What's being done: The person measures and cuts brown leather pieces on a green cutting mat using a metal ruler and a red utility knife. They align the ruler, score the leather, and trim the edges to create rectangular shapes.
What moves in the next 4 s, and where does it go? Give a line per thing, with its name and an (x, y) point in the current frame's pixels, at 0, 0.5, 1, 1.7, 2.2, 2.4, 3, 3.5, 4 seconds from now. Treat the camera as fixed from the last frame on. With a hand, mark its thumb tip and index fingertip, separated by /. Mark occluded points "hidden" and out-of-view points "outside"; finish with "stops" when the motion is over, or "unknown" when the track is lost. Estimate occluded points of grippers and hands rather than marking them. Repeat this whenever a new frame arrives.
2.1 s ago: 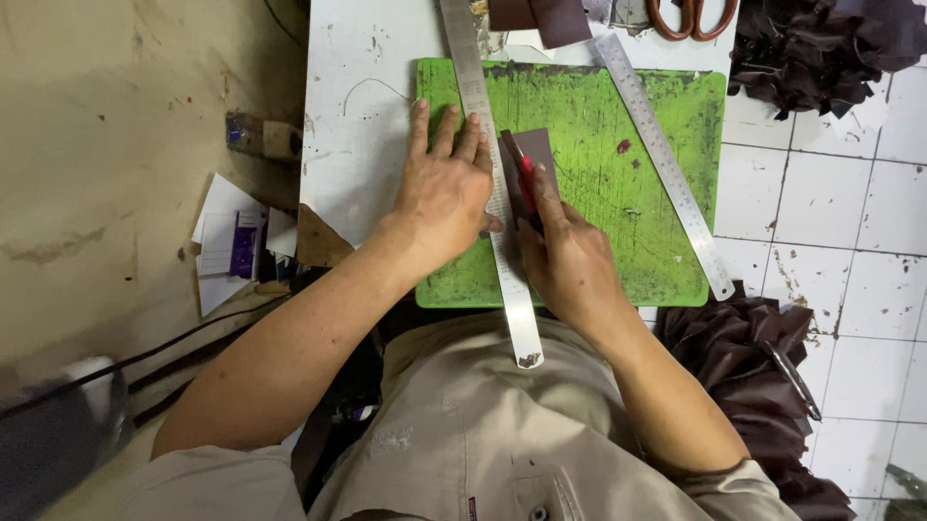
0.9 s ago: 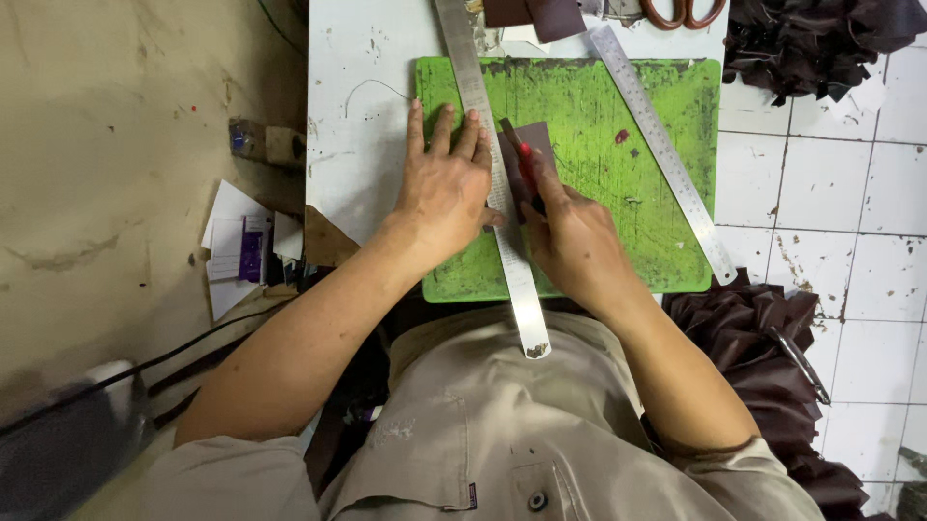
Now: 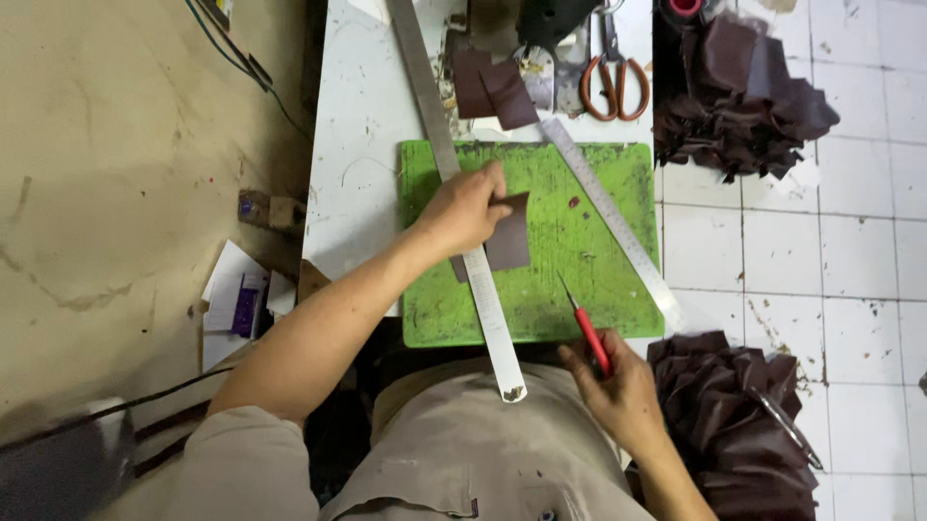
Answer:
long steel ruler: (450, 177) (457, 172) (481, 188) (525, 166) stops
red utility knife: (588, 330) (536, 328) (617, 341) (609, 241) (603, 234) (597, 234) (587, 242) (589, 258) (589, 258)
narrow brown leather rectangle: (459, 263) (456, 241) (434, 210) (379, 168) stops
small brown leather rectangle: (507, 232) (502, 59) stops
left hand: (505, 203)/(498, 190) (459, 195)/(440, 177) (417, 192)/(402, 176) (311, 345)/(316, 345) (391, 401)/(382, 409) (383, 413)/(377, 414) (381, 433)/(380, 430) (381, 420)/(381, 420) (370, 371)/(366, 369)
right hand: (564, 356)/(583, 359) (517, 360)/(529, 355) (589, 371)/(594, 362) (574, 281)/(596, 271) (553, 285)/(568, 266) (543, 290)/(558, 271) (539, 319)/(556, 296) (522, 331)/(539, 307) (408, 356)/(396, 303)

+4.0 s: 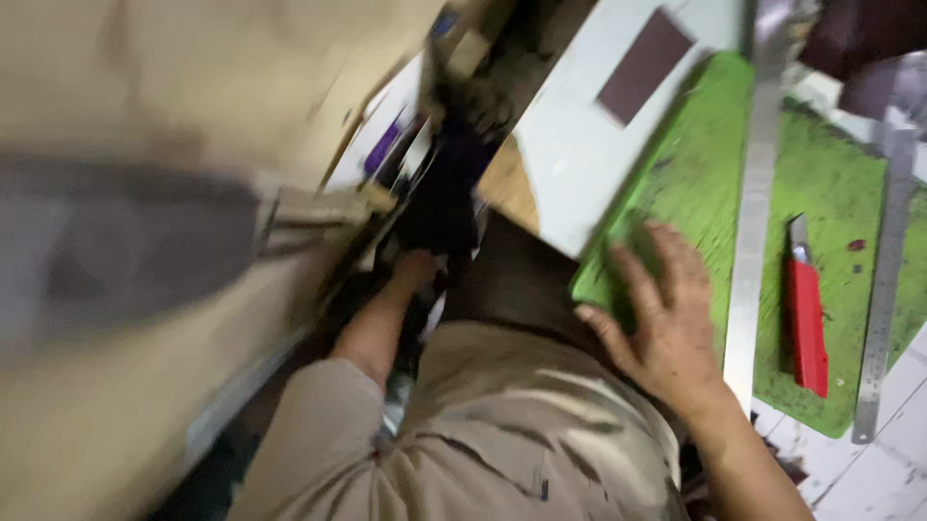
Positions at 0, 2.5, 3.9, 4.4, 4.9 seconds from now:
large folded brown leather sheet: hidden hidden (872, 263) (826, 224) (801, 204)
brown leather panel with rounded corners: hidden hidden (660, 293) (689, 188) (680, 179)
left hand: (436, 267)/(430, 262) (484, 276)/(491, 262) (907, 153)/outside (707, 377)/(785, 269) (723, 261)/(697, 270)
right hand: (584, 312)/(615, 249) (598, 206)/(597, 191) (906, 335)/outside (871, 283)/(919, 270) (749, 295)/(773, 262)

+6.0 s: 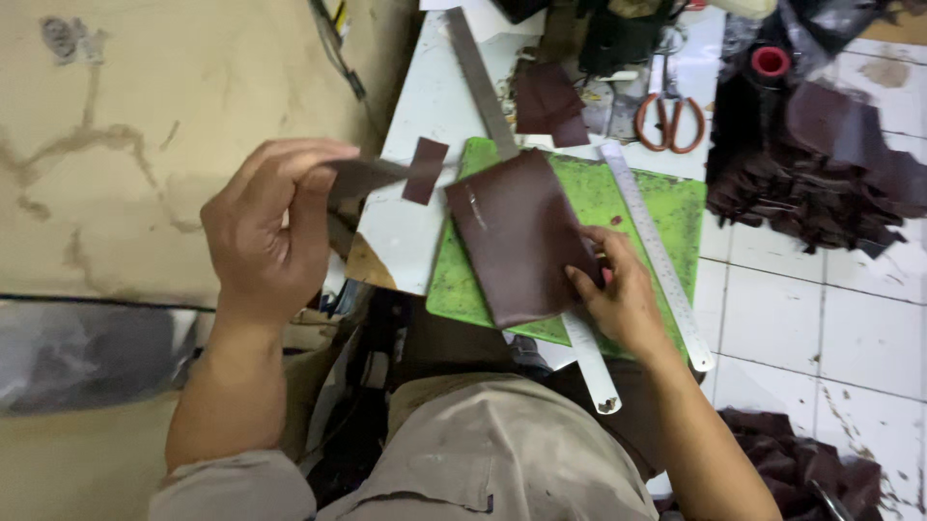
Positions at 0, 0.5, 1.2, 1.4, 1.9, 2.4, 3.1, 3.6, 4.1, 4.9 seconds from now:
long steel ruler: (527, 200) (527, 200) (527, 200) (527, 200) (527, 200) (516, 212) (519, 214) (515, 215) (525, 216) (492, 216)
short steel ruler: (653, 252) (653, 252) (653, 252) (653, 252) (653, 252) (653, 252) (653, 252) (653, 252) (653, 252) (647, 224)
red utility knife: (609, 287) (609, 287) (609, 287) (609, 287) (589, 271) (603, 358) (630, 378) (574, 372) (629, 380) (710, 282)
large folded brown leather sheet: (521, 239) (664, 19) outside hidden hidden hidden hidden hidden hidden hidden
brown leather panel with rounded corners: (362, 177) (430, 275) (426, 279) (447, 294) (471, 239) (470, 240) (502, 231) stops
left hand: (319, 176)/(349, 159) (381, 262)/(410, 254) (365, 303)/(387, 298) (394, 268)/(415, 239) (463, 168)/(471, 155) (458, 186)/(448, 152) (490, 191)/(479, 150) (504, 287)/(505, 243) (499, 322)/(508, 300) (503, 305)/(516, 227)
right hand: (573, 271)/(580, 232) (788, 48)/(827, 16) outside outside (568, 295)/(599, 259) (568, 373)/(619, 370) (566, 386)/(597, 376) (541, 379)/(567, 377) (575, 368)/(597, 370) (669, 295)/(704, 301)

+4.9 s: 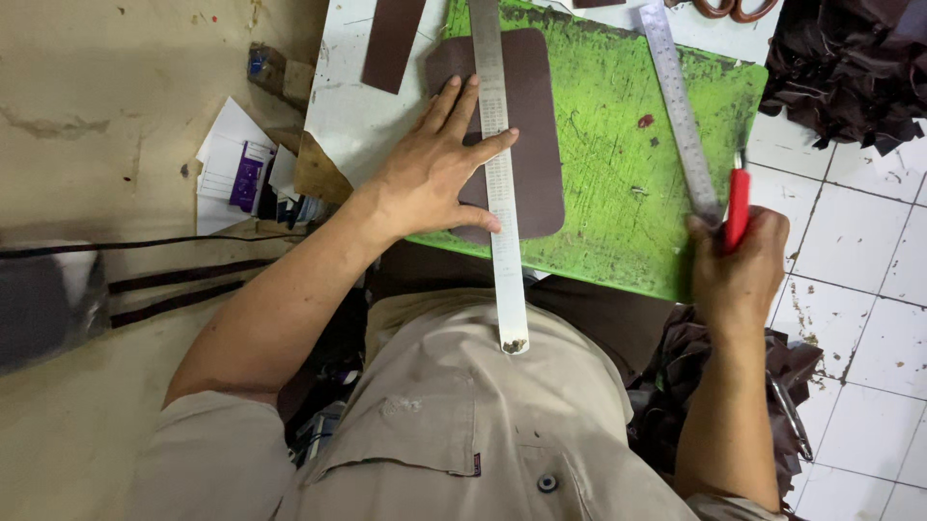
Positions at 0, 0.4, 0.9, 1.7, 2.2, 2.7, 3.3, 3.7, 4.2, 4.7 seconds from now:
long steel ruler: (497, 142) (499, 142) (510, 137) (508, 139) (501, 140) (489, 144) (488, 144) (489, 133) (491, 120) (493, 119)
short steel ruler: (682, 127) (686, 161) (603, 190) (596, 188) (599, 186) (580, 187) (577, 187) (635, 99) (589, 73) (583, 76)
red utility knife: (737, 200) (822, 166) (731, 132) (718, 123) (717, 124) (658, 126) (649, 126) (747, 31) outside outside
left hand: (495, 234)/(517, 131) (497, 253)/(517, 129) (498, 250)/(517, 128) (495, 254)/(502, 109) (497, 251)/(483, 97) (472, 172)/(484, 99) (498, 195)/(482, 97) (494, 240)/(482, 96) stops
right hand: (693, 219)/(735, 229) (777, 182)/(811, 206) (705, 167)/(762, 173) (693, 165)/(740, 152) (695, 162)/(740, 153) (651, 164)/(692, 160) (642, 163)/(689, 156) (720, 77)/(783, 77) (682, 41)/(725, 28) (680, 46)/(727, 32)

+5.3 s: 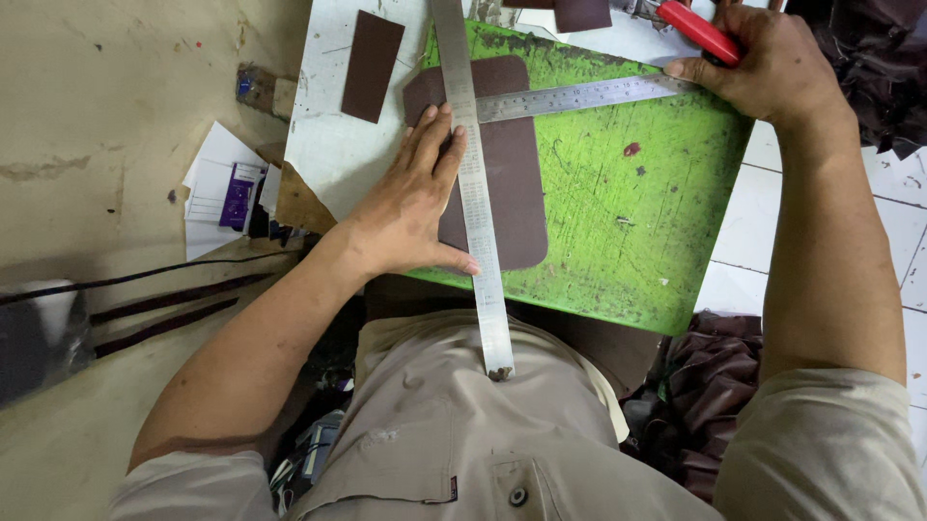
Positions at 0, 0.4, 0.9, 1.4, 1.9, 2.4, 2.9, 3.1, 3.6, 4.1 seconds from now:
long steel ruler: (471, 162) (472, 164) (468, 178) (470, 188) (471, 186) (471, 183) (457, 151) stops
short steel ruler: (577, 95) (577, 95) (629, 192) (595, 214) (592, 215) (592, 213) (628, 165) (625, 170) (639, 182) (639, 182)
red utility knife: (695, 29) (695, 29) (724, 139) (707, 165) (705, 165) (704, 165) (711, 230) (700, 228) (492, 135) (480, 109)
left hand: (476, 277)/(463, 130) (476, 279)/(463, 128) (475, 277)/(462, 130) (474, 279)/(461, 134) (474, 281)/(459, 133) (473, 277)/(460, 132) (469, 274)/(461, 141) (474, 249)/(458, 141) (482, 253)/(462, 136) (483, 256)/(460, 140)
right hand: (671, 70)/(724, 58) (671, 72)/(723, 54) (705, 177)/(741, 173) (686, 198)/(741, 199) (680, 200)/(727, 192) (682, 200)/(734, 195) (663, 246)/(693, 253) (657, 250)/(674, 243) (487, 176)/(501, 117) (472, 148)/(474, 88)

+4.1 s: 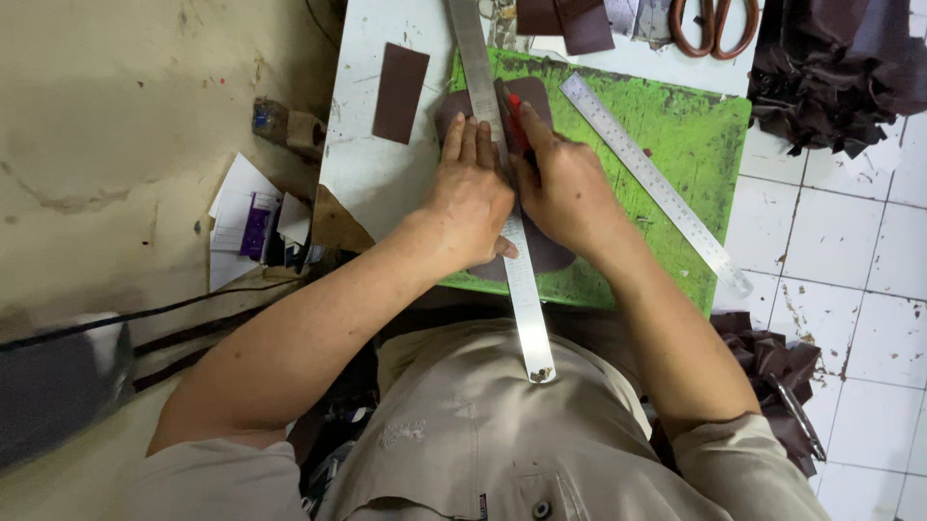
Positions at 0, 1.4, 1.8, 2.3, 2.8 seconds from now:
red utility knife: (517, 123) (525, 122) (535, 202) (668, 246) (695, 172)
left hand: (518, 262)/(490, 154) (516, 262)/(491, 155) (509, 259)/(492, 156) (561, 73)/(535, 64) (571, 40)/(530, 26)
right hand: (510, 159)/(511, 104) (520, 157)/(524, 105) (533, 246)/(527, 186) (659, 295)/(670, 231) (676, 211)/(699, 173)

